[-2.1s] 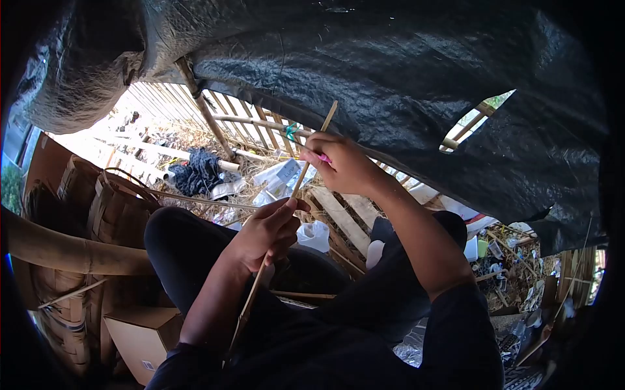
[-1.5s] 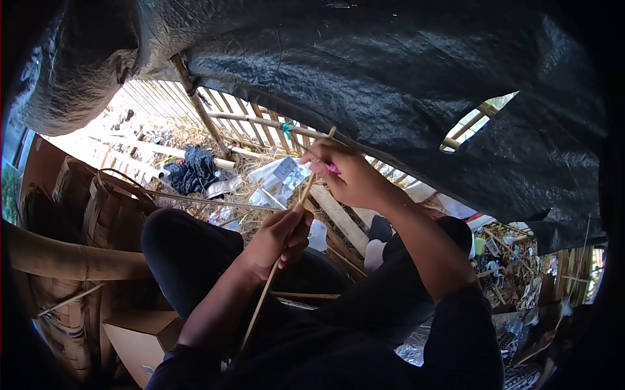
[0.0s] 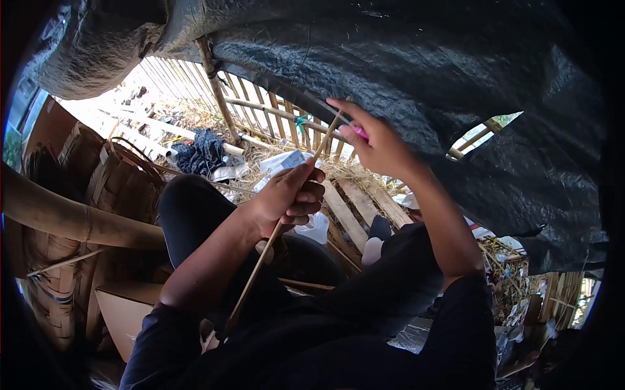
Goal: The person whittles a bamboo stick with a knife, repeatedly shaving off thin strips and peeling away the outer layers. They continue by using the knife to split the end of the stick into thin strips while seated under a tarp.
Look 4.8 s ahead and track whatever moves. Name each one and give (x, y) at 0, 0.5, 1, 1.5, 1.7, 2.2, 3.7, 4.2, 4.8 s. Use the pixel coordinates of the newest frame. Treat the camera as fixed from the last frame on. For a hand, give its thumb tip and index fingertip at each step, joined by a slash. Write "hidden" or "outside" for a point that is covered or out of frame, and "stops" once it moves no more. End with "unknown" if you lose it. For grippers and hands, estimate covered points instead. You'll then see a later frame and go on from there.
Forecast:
bamboo stick: (280, 224) (295, 234) (296, 246) (314, 265) (309, 278) (294, 289) (255, 252) (257, 237) (264, 233)
knife with pink handle: (355, 128) (366, 133) (363, 153) (376, 182) (366, 199) (337, 219) (291, 206) (300, 209) (290, 197)
left hand: (310, 157)/(319, 179) (318, 178)/(330, 203) (327, 188)/(341, 214) (342, 219)/(352, 247) (343, 240)/(340, 260) (316, 287)/(314, 279) (280, 217)/(278, 228) (280, 212)/(277, 227) (280, 206)/(277, 217)
right hand: (345, 129)/(334, 107) (356, 138)/(355, 129) (352, 160)/(357, 151) (366, 192)/(365, 192) (363, 213)/(364, 209) (340, 231)/(342, 231) (294, 195)/(308, 209) (296, 195)/(310, 216) (294, 184)/(303, 197)

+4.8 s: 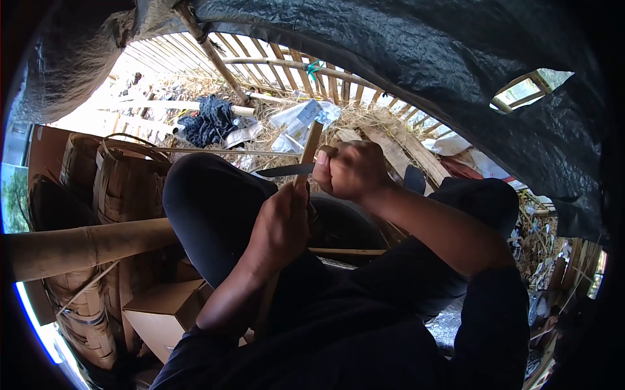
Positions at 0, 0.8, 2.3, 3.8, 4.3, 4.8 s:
bamboo stick: (288, 222) (291, 222) (298, 220) (292, 214) (297, 212) (312, 216)
knife with pink handle: (314, 169) (316, 154) (362, 91) (333, 104) (324, 160) (368, 86)
left hand: (305, 185)/(302, 198) (303, 181)/(303, 200) (312, 189)/(313, 210) (296, 179)/(309, 194) (295, 181)/(308, 199) (302, 186)/(317, 209)
right hand: (319, 152)/(331, 166) (319, 137)/(334, 151) (361, 80)/(373, 105) (338, 98)/(351, 123) (328, 138)/(342, 163) (375, 74)/(380, 95)

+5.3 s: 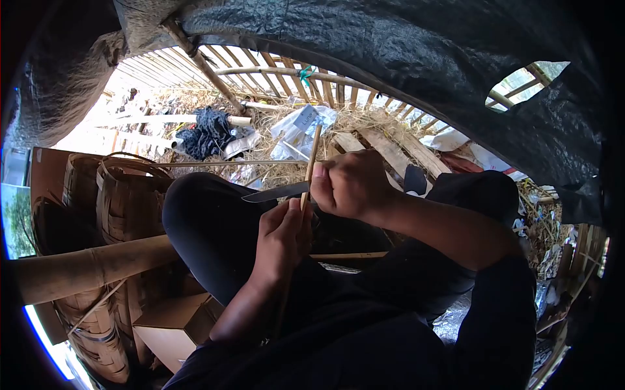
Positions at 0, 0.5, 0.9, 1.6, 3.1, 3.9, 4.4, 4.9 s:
bamboo stick: (299, 224) (307, 240) (295, 239) (294, 235) (293, 227) (282, 229) (324, 208) (338, 183)
knife with pink handle: (311, 186) (354, 116) (313, 153) (309, 174) (329, 157) (365, 69) (347, 110) (366, 98)
left hand: (297, 197)/(308, 214) (302, 189)/(319, 197) (293, 183)/(306, 202) (294, 193)/(305, 218) (286, 196)/(300, 221) (274, 188)/(287, 209) (314, 196)/(334, 218) (334, 204)/(348, 216)
right hand: (317, 166)/(333, 184) (354, 99)/(358, 123) (317, 133)/(331, 146) (319, 153)/(341, 171) (338, 136)/(351, 162) (372, 56)/(380, 85) (339, 110)/(349, 128) (346, 109)/(362, 128)

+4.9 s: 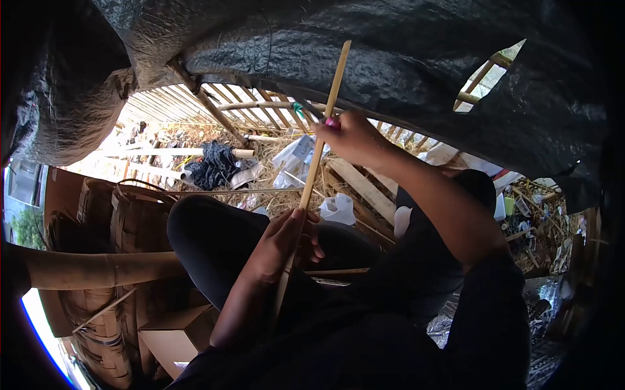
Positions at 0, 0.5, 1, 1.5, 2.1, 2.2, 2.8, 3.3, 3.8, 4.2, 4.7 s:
bamboo stick: (307, 193) (306, 190) (293, 211) (294, 247) (302, 257) (299, 260) (304, 263) (301, 269) (291, 256) (291, 249) (291, 235)
knife with pink handle: (327, 121) (328, 124) (321, 128) (306, 192) (324, 182) (325, 189) (326, 194) (321, 202) (306, 183) (312, 181) (329, 167)
left hand: (301, 209)/(317, 220) (296, 219)/(303, 244) (278, 232)/(290, 248) (280, 281)/(294, 292) (292, 271)/(301, 283) (290, 264)/(299, 275) (297, 266)/(302, 282) (308, 233)/(310, 244) (297, 214)/(311, 221) (296, 207)/(302, 222) (291, 209)/(300, 228)
right hand: (310, 132)/(328, 147) (314, 130)/(324, 141) (305, 131)/(328, 144) (301, 196)/(313, 202) (312, 186)/(328, 195) (313, 190)/(326, 202) (321, 207)/(335, 211) (315, 209)/(331, 214) (301, 186)/(318, 201) (310, 171)/(325, 180) (325, 159)/(341, 167)

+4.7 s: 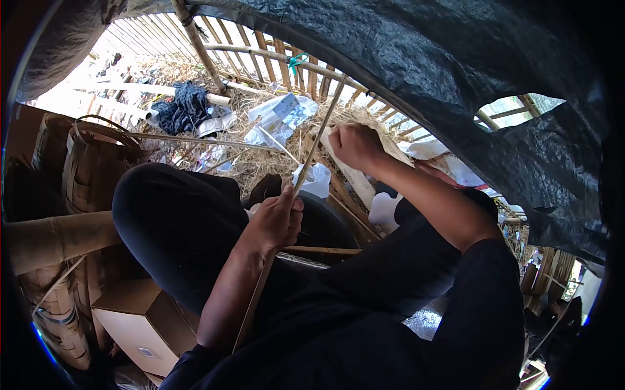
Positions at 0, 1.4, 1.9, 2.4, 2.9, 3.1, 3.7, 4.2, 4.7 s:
bamboo stick: (286, 213) (294, 200) (298, 201) (300, 196) (292, 205) (290, 203) (286, 197) (293, 202) (291, 192)
knife with pink handle: (334, 138) (336, 134) (342, 127) (343, 115) (307, 158) (311, 167) (318, 145) (322, 135) (319, 164)
left hand: (291, 181)/(299, 206) (289, 189)/(299, 217) (293, 190)/(301, 220) (292, 187)/(301, 215) (287, 176)/(310, 196) (293, 178)/(307, 198) (285, 174)/(294, 197) (293, 185)/(302, 207) (289, 178)/(295, 199)
right hand: (333, 128)/(346, 142) (335, 125)/(349, 138) (341, 123)/(355, 134) (328, 116)/(348, 131) (302, 163)/(318, 177) (302, 171)/(315, 176) (314, 143)/(331, 162) (321, 123)/(337, 144) (320, 150)/(339, 168)

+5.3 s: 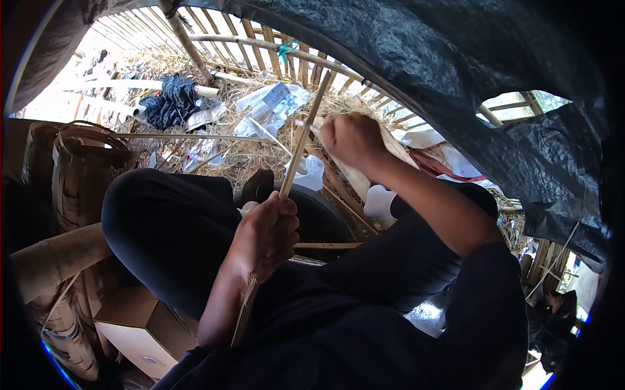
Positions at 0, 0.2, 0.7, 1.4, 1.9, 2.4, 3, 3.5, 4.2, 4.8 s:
bamboo stick: (279, 207) (278, 206) (285, 209) (290, 201) (281, 209) (290, 206) (290, 205) (286, 204) (293, 199) (287, 202)
knife with pink handle: (322, 130) (309, 161) (336, 114) (342, 82) (332, 94) (348, 83) (354, 94) (347, 94) (357, 75) (353, 80)
left hand: (278, 188)/(286, 212) (275, 188)/(285, 212) (281, 195)/(293, 222) (283, 193)/(296, 218) (282, 199)/(291, 222) (286, 196)/(300, 220) (286, 199)/(300, 223) (283, 198)/(297, 223) stops
right hand: (326, 119)/(339, 136) (314, 144)/(331, 163) (335, 105)/(351, 124) (337, 75)/(358, 102) (329, 88)/(352, 116) (343, 76)/(364, 105) (357, 77)/(359, 100) (355, 79)/(359, 102) (350, 73)/(350, 87) (362, 66)/(364, 89)

